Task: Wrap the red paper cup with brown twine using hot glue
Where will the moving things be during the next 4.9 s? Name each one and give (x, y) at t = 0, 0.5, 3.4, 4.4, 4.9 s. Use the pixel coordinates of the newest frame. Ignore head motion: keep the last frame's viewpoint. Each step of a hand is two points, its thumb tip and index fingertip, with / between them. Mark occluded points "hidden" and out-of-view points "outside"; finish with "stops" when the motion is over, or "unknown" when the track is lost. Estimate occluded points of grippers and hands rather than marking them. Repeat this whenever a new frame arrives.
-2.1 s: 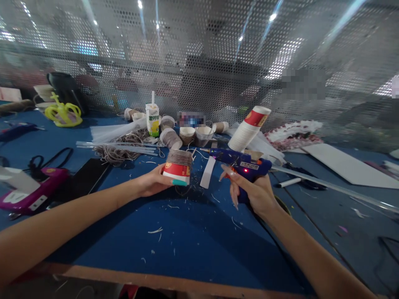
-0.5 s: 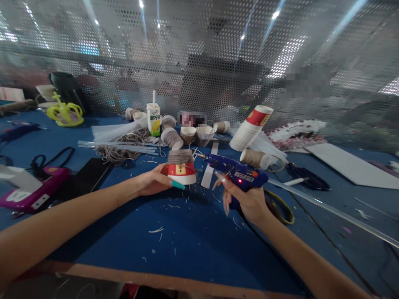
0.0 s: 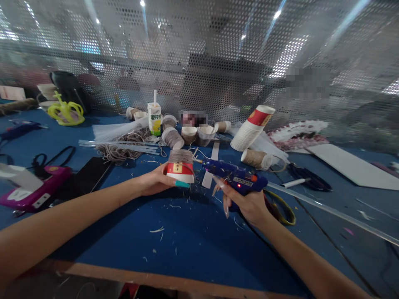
blue hot glue gun: (239, 176) (231, 184) (235, 180) (228, 177) (233, 176)
left hand: (178, 184)/(187, 166) (179, 190)/(186, 162) (176, 186)/(187, 161) (182, 183)/(180, 153) (186, 189)/(182, 157)
right hand: (218, 182)/(221, 193) (210, 190)/(217, 195) (220, 186)/(220, 194) (219, 179)/(232, 165) (211, 206)/(209, 204)

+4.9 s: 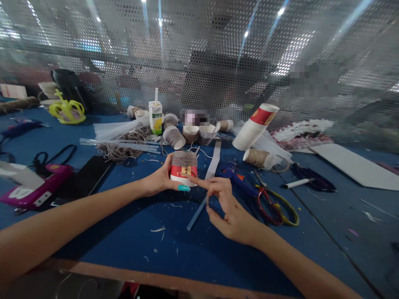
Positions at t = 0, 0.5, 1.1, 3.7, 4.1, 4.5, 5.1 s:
right hand: (213, 206)/(211, 204) (213, 202)/(216, 195) (216, 191)/(227, 189) outside (210, 204)/(206, 201) (217, 194)/(212, 198) (216, 196)/(207, 199)

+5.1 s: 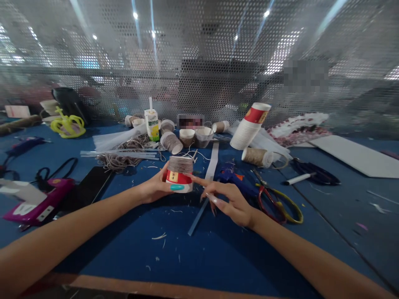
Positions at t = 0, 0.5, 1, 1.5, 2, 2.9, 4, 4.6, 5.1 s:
blue hot glue gun: (235, 178) (235, 178) (235, 178) (235, 178) (235, 178) (235, 168) (236, 171) (228, 190) (226, 191)
left hand: (178, 190)/(182, 165) (180, 192)/(184, 169) (177, 189)/(188, 170) stops
right hand: (213, 198)/(205, 202) (211, 196)/(204, 201) (228, 189)/(212, 191) (219, 205)/(212, 206) (223, 177)/(221, 176) (239, 174)/(236, 172) (222, 174)/(223, 190) (209, 194)/(212, 197) (211, 194)/(219, 201)

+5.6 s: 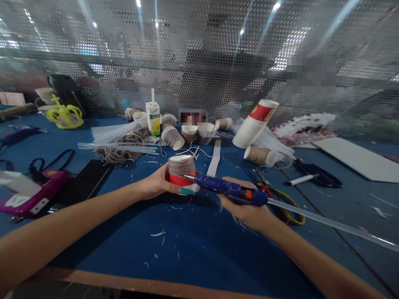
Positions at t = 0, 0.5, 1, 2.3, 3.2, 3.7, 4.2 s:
blue hot glue gun: (234, 191) (238, 190) (239, 187) (242, 186) (243, 186) (244, 188) (243, 189)
right hand: (215, 192)/(227, 202) (219, 191)/(230, 199) (221, 191)/(233, 198) (225, 190)/(238, 198) (227, 190)/(243, 199) (228, 190)/(243, 201) (228, 191)/(240, 201)

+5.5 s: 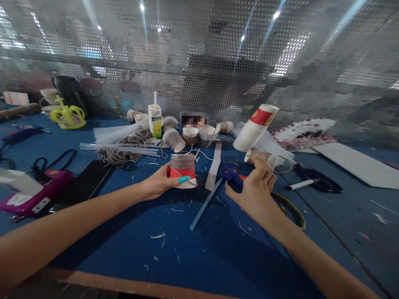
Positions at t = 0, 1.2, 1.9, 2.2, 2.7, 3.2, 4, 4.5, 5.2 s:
red paper cup partly wrapped in twine: (183, 170) (185, 173) (185, 173) (185, 174) (186, 177) (186, 178) (188, 178) (187, 177) (190, 183)
left hand: (187, 181)/(188, 165) (190, 192)/(189, 168) (185, 192)/(194, 170) (185, 192)/(193, 172) (184, 197)/(194, 175) (183, 198)/(195, 175) (190, 198)/(192, 174) (194, 196)/(189, 170) (187, 201)/(199, 178)
right hand: (227, 180)/(245, 157) (218, 207)/(207, 194) (222, 195)/(224, 191) (221, 196)/(225, 193) (215, 204)/(222, 192) (224, 191)/(229, 181) (214, 201)/(217, 197) (210, 212)/(204, 206) (205, 208)/(220, 169)

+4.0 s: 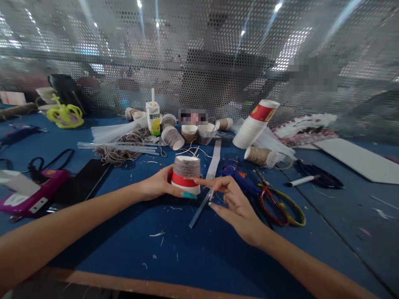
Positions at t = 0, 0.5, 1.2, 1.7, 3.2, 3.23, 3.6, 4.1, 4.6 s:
red paper cup partly wrapped in twine: (186, 176) (186, 174) (189, 180) (190, 182) (189, 186) (189, 186) (186, 175) (183, 170) (185, 170)
left hand: (188, 196)/(191, 172) (193, 194)/(188, 168) (186, 199)/(198, 175) (185, 196)/(197, 176) (181, 195)/(199, 180) (181, 195)/(199, 180) (186, 191)/(196, 171) (179, 183)/(191, 167) (179, 184)/(192, 164)
right hand: (213, 199)/(216, 194) (209, 210)/(202, 203) (204, 206)/(218, 166) (206, 205)/(223, 192) (202, 210)/(221, 191) (199, 211)/(219, 192) (205, 199)/(224, 191) (227, 197)/(235, 197) (231, 184)/(239, 170)

